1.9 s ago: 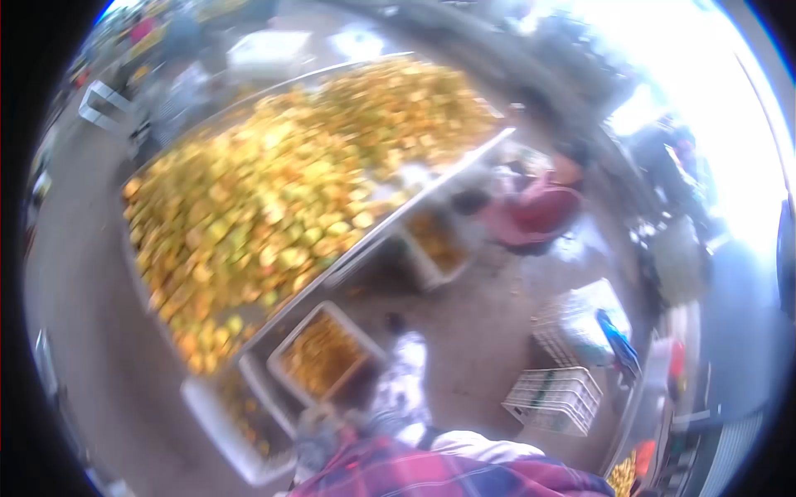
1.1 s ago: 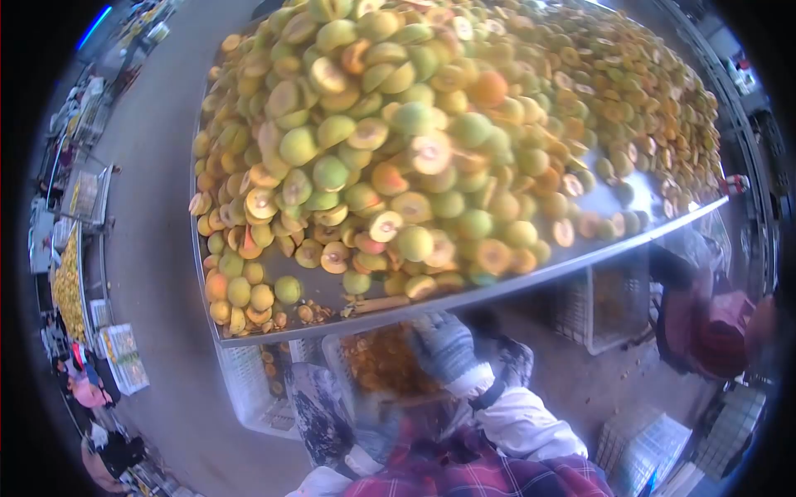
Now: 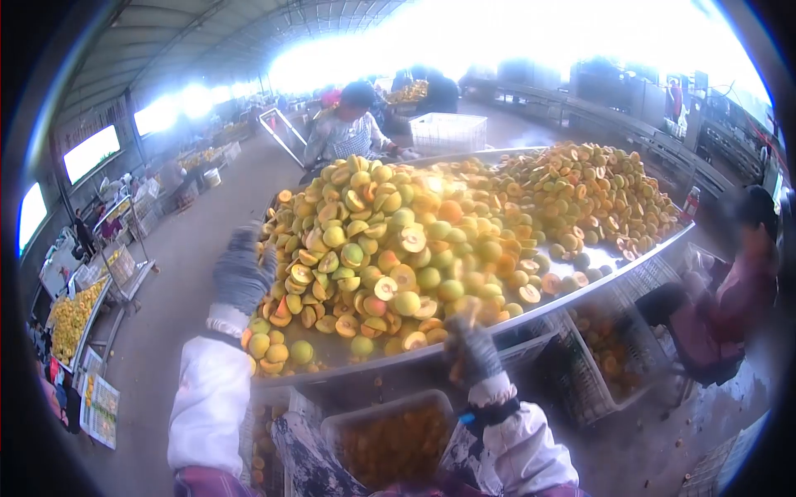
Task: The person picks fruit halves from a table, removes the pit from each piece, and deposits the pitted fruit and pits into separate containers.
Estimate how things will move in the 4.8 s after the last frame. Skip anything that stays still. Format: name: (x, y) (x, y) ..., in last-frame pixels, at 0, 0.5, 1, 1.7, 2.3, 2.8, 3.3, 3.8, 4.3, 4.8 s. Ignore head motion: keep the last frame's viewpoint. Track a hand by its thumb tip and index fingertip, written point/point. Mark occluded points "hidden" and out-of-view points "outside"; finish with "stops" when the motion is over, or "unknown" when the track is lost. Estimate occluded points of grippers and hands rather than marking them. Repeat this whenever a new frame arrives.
pitting knife with wooden handle: (455, 328) (458, 335) (399, 367) (371, 452) (381, 436) (383, 427) (378, 443) (366, 436) stops
yellow peach half: hidden (379, 273) (349, 346) (340, 417) (361, 437) (368, 433) (355, 432) (353, 435) (361, 435) (364, 434)
left hand: (266, 244)/(256, 218) (394, 289)/(393, 271) (343, 331)/(355, 329) (328, 405)/(340, 401) (359, 425)/(361, 420) (363, 423)/(372, 423) (330, 410)/(344, 408) (337, 422)/(349, 419) (343, 426)/(348, 425) (346, 419)/(362, 423)
right hand: (465, 311)/(451, 325) (450, 338)/(447, 335) (402, 375)/(389, 378) (382, 446)/(369, 453) (377, 442)/(377, 434) (378, 430)/(381, 426) (378, 446)/(379, 436) (380, 449)/(377, 439) (375, 457)/(369, 441) (367, 442)/(368, 441)

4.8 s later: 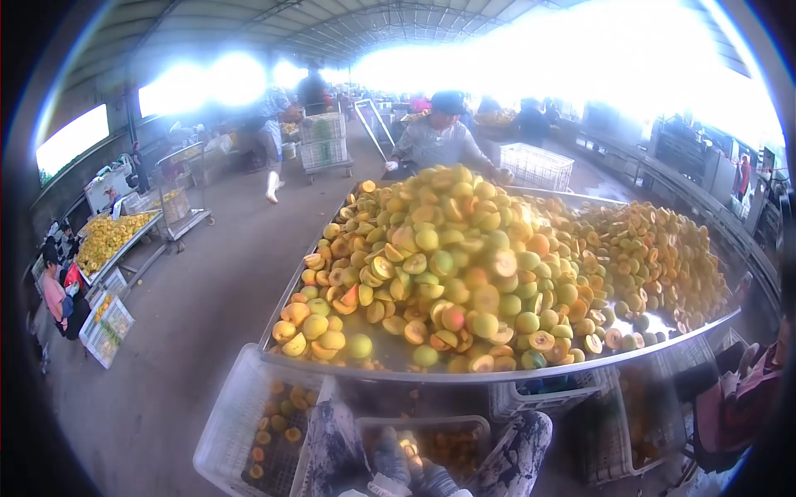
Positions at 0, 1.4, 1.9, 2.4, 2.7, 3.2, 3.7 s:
pitting knife with wooden handle: (413, 455) (416, 462) (402, 484) (408, 478) (434, 477) (426, 477) (413, 470)
yellow peach half: (407, 446) (414, 450) (396, 465) (402, 444) (272, 384) hidden hidden
left hand: (393, 427)/(408, 434) (407, 419)/(408, 427) (382, 436)/(388, 437) (381, 415)/(398, 422) (284, 392)/(281, 392) (302, 472)/(298, 473) (287, 443)/(277, 434)
right hand: (409, 454)/(406, 453) (408, 471)/(406, 473) (399, 492)/(387, 491) (408, 488)/(400, 473) (424, 495)/(422, 487) (420, 478)/(425, 478) (410, 470)/(411, 470)

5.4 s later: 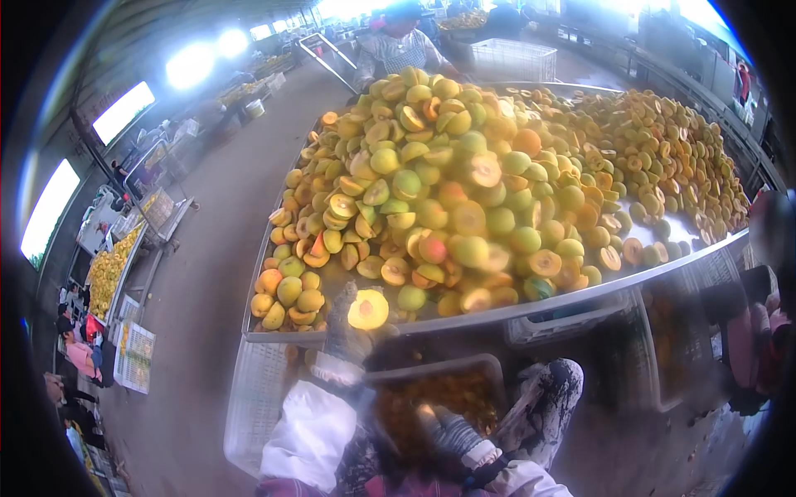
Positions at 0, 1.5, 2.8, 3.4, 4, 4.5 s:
pitting knife with wooden handle: (427, 413) (430, 404) (426, 406) (429, 409) (408, 394) (415, 400)
yellow peach half: (368, 309) (334, 376) hidden hidden hidden hidden
yellow peach half: hidden hidden (313, 280) (304, 327) (389, 387) (406, 391)
left hand: (351, 285)/(371, 286) (329, 359)/(334, 350) (322, 282)/(321, 273) (272, 306)/(303, 301) (401, 372)/(380, 358) (407, 386)/(391, 375)
right hand: (428, 412)/(425, 405) (429, 412)/(426, 409) (424, 410)/(427, 409) (426, 413)/(430, 411) (418, 410)/(410, 393) (420, 410)/(418, 407)

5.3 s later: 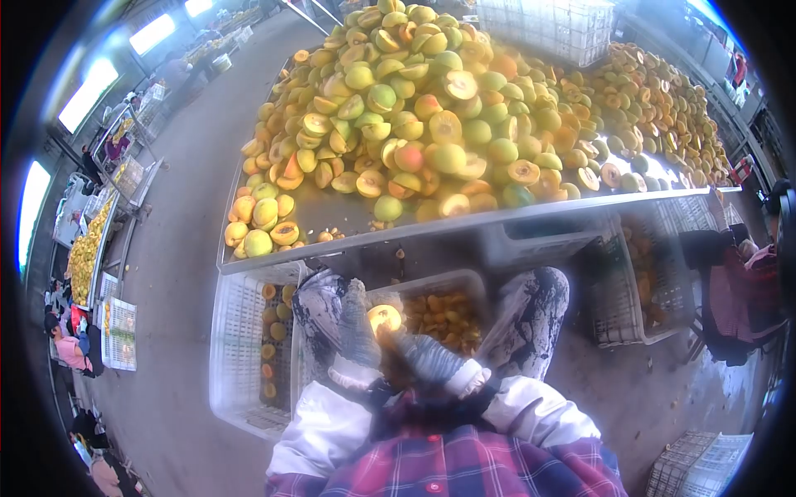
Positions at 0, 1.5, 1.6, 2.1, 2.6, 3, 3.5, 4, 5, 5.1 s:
pitting knife with wooden handle: (388, 332) (401, 354) (405, 358) (410, 336) (415, 307) (399, 298) (395, 307) (424, 319) (426, 317) (415, 319)
yellow peach half: (371, 184) (371, 184) (371, 184) (359, 210) (342, 250) (371, 298) (383, 303) (386, 309) (399, 311) (403, 313)
left hand: (358, 289)/(372, 289) (244, 274)/(229, 271) (306, 217)/(285, 205) unknown
right hand: (386, 350)/(379, 346) (396, 355)/(396, 363) (401, 356)/(404, 356) unknown

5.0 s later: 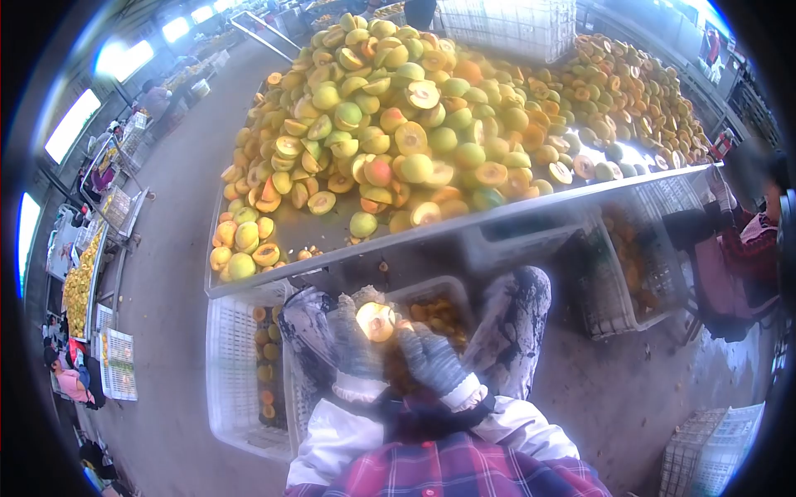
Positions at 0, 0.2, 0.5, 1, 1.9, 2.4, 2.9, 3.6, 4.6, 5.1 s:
pitting knife with wooden handle: (403, 324) (393, 328) (387, 336) (393, 342) (379, 342) (375, 362) (392, 381) (393, 331) (366, 314) (388, 313)
yellow peach half: (376, 321) (380, 323) (378, 331) (390, 332) (372, 332) (378, 342) hidden hidden hidden hidden
yellow peach half: hidden hidden hidden hidden (372, 204) (372, 204) (372, 204) (326, 217) (353, 303) (364, 305)
left hand: (350, 298)/(371, 297) (356, 307)/(370, 303) (365, 315)/(365, 309) (375, 302)/(389, 307) (352, 290)/(373, 305) (346, 310)/(360, 309) (219, 332)/(205, 324) (305, 195)/(324, 199) (331, 288)/(323, 280) (373, 284)/(344, 279)
right hand: (408, 343)/(400, 322) (392, 366)/(390, 322) (392, 366)/(383, 332) (392, 362)/(377, 348) (386, 355)/(394, 325) (372, 352)/(362, 368) (378, 385)/(376, 382) (395, 336)/(386, 337) (366, 324)/(363, 322) (374, 311)/(370, 300)

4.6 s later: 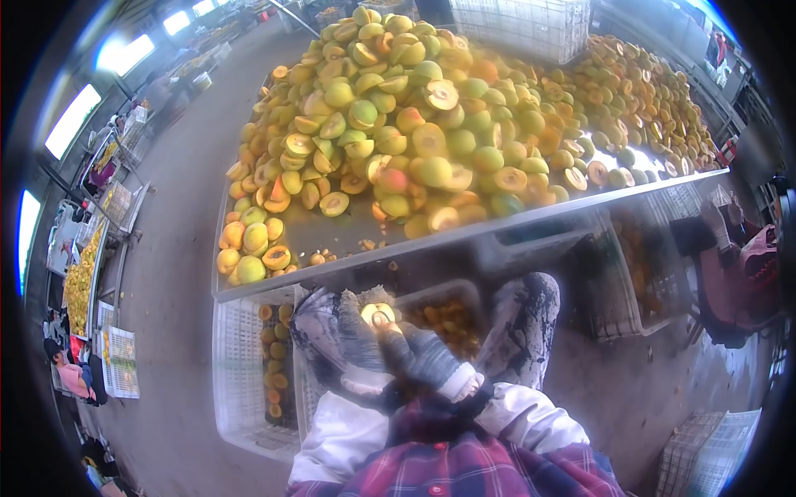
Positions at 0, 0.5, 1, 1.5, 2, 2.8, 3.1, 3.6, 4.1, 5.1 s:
pitting knife with wooden handle: (387, 324) (408, 322) (421, 326) (420, 331) (403, 332) (413, 346) (410, 345) (407, 342) (404, 352) (401, 366)
yellow peach half: (377, 316) (392, 321) (400, 322) (400, 325) (396, 326) (413, 336) (409, 331) (422, 334) (415, 345) hidden
left hand: (353, 301)/(344, 291) (401, 300)/(369, 294) (378, 310)/(387, 303) (365, 302)/(394, 297) (389, 330)/(390, 321) (396, 298)/(410, 310) (390, 289)/(416, 310) (402, 281)/(426, 306) (398, 300)/(412, 311) (311, 215)/(296, 217)
right hand: (387, 335)/(383, 332) (394, 320)/(389, 308) (402, 322)/(402, 316) (415, 347)/(410, 330) (407, 375)/(401, 333) (409, 355)/(401, 357) (409, 366)/(394, 348) (399, 370)/(399, 355) (417, 351)/(403, 352) (408, 384)/(398, 366)

